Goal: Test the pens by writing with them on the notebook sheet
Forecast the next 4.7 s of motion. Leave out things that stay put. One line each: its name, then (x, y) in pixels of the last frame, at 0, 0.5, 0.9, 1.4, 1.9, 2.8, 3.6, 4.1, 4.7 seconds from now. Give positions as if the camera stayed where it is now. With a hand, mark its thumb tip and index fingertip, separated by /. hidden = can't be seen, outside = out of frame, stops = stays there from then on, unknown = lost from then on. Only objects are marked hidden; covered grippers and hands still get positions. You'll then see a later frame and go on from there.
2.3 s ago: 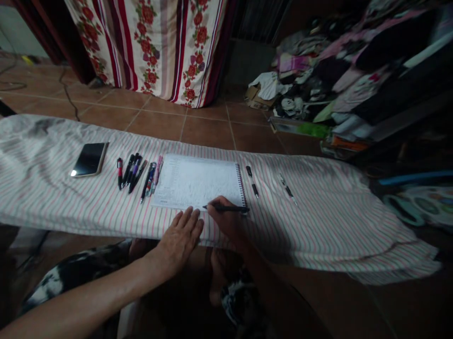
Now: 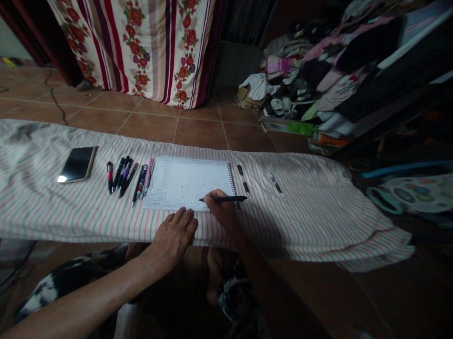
black retractable pen: (225, 201) (231, 199) (232, 200) (231, 201) (229, 201) (287, 175) (258, 172) (248, 178) (246, 176)
left hand: (190, 232)/(197, 223) (194, 232)/(199, 225) (201, 234)/(206, 224) stops

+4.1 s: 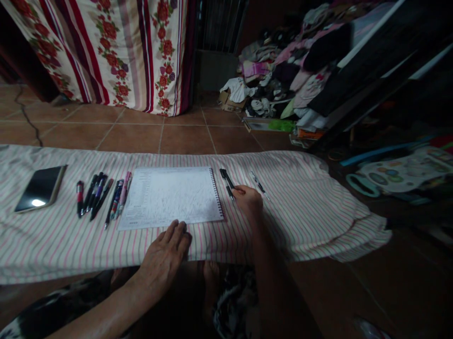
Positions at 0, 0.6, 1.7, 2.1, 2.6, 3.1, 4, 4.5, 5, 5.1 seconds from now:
slim dark pen barrel: (101, 201) (101, 201) (101, 201) (101, 201) (103, 195) (104, 196) (132, 206) (146, 197) (144, 186) (143, 186)
small orange pen cap: (110, 182) (110, 182) (110, 182) (110, 182) (111, 182) (111, 183) (155, 185) (173, 188) stops
left hand: (179, 249)/(189, 239) (181, 247)/(190, 236) (160, 233)/(164, 231) (116, 214)/(122, 207) (99, 208)/(100, 209) (97, 208)/(98, 210) (125, 210)/(129, 208) (121, 191)/(136, 198) (136, 191)/(136, 184) (138, 190)/(137, 184)
right hand: (235, 191)/(233, 189) (235, 187)/(234, 184) (170, 201)/(169, 202) (170, 201)/(169, 201) (169, 202)/(169, 201) (169, 202)/(168, 201) (158, 187)/(161, 191) (166, 185)/(170, 191) (164, 189)/(170, 190) (163, 189)/(169, 191)

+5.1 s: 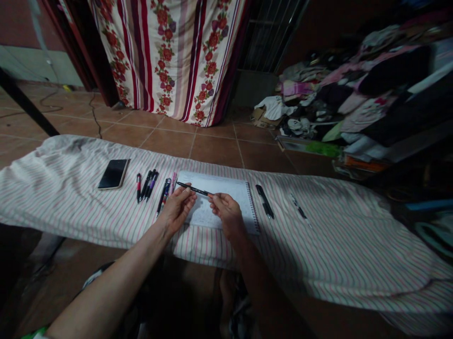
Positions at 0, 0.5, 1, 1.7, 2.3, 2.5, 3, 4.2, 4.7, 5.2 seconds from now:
slim dark pen barrel: (193, 188) (189, 192) (187, 192) (185, 192) (185, 192) (185, 192) (185, 192) (195, 205) stops
left hand: (190, 191)/(190, 186) (192, 193)/(192, 190) (192, 193)/(193, 191) (194, 194)/(194, 193) (194, 193)/(193, 194) (194, 193)/(193, 193) (194, 193)/(193, 193) (193, 211)/(201, 206) (196, 211)/(200, 209) (197, 210)/(199, 211)
right hand: (212, 195)/(214, 197) (207, 199)/(209, 198) (208, 193)/(205, 202) (206, 196)/(207, 203) (207, 197)/(205, 201) (207, 197)/(205, 200) (207, 196)/(207, 200) (210, 195)/(207, 202) stops

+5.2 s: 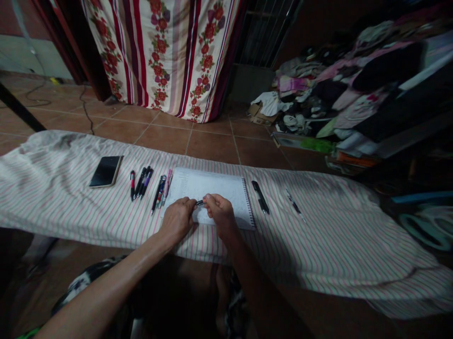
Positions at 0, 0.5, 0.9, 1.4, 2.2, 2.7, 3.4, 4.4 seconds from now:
slim dark pen barrel: (193, 204) (191, 206) (187, 216) (182, 218) (185, 217) stops
left hand: (193, 207)/(195, 208) (192, 207)/(195, 213) (198, 210)/(196, 219) (196, 211)/(195, 220) (198, 209)/(196, 217) (198, 210)/(197, 218) (197, 210)/(193, 218) (196, 212)/(191, 218)
right hand: (207, 194)/(204, 200) (203, 195)/(201, 200) (202, 199)/(199, 204) (203, 201)/(199, 195) (205, 197)/(202, 188) (205, 196)/(206, 197) (203, 195)/(205, 197) (205, 196)/(202, 193)

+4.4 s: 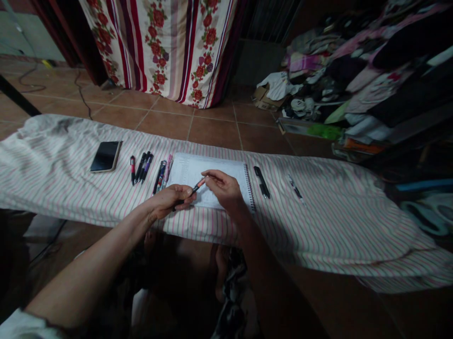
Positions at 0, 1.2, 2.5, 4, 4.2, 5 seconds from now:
slim dark pen barrel: (186, 198) (187, 196) (187, 193) (197, 194) (197, 195) (198, 206)
small orange pen cap: (202, 181) (205, 179) (221, 175) (229, 191) (228, 191) (228, 198)
left hand: (196, 194)/(191, 201) (198, 193)/(191, 202) (193, 186)/(191, 191) (204, 191)/(206, 195) (205, 191)/(207, 195) (207, 203)/(209, 204)
right hand: (205, 179)/(202, 176) (209, 176)/(207, 170) (225, 171)/(225, 171) (235, 186)/(230, 183) (233, 187)/(229, 184) (218, 189)/(216, 182)

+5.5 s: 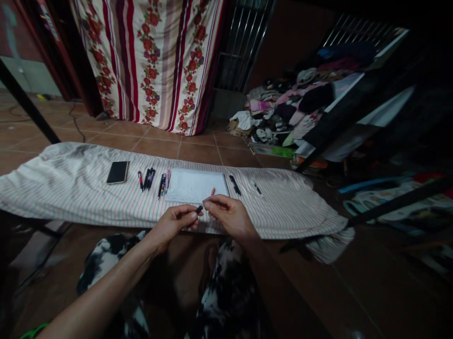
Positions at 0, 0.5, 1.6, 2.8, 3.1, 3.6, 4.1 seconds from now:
slim dark pen barrel: (192, 215) (186, 252) (188, 257) (191, 259) (191, 257) (189, 255) (186, 242)
thin pen ink refill: hidden hidden (203, 242) (210, 242) (213, 239) (217, 227) (214, 203)
left hand: (199, 214)/(202, 215) (198, 254)/(201, 249) (197, 261)/(201, 250) (198, 265)/(201, 257) (198, 264)/(201, 256) (195, 260)/(198, 252) (192, 241)/(193, 237)
right hand: (203, 204)/(203, 205) (196, 240)/(198, 235) (205, 237)/(207, 233) (221, 227)/(221, 227) (229, 221)/(229, 219) (241, 213)/(240, 212) (233, 208)/(234, 210)

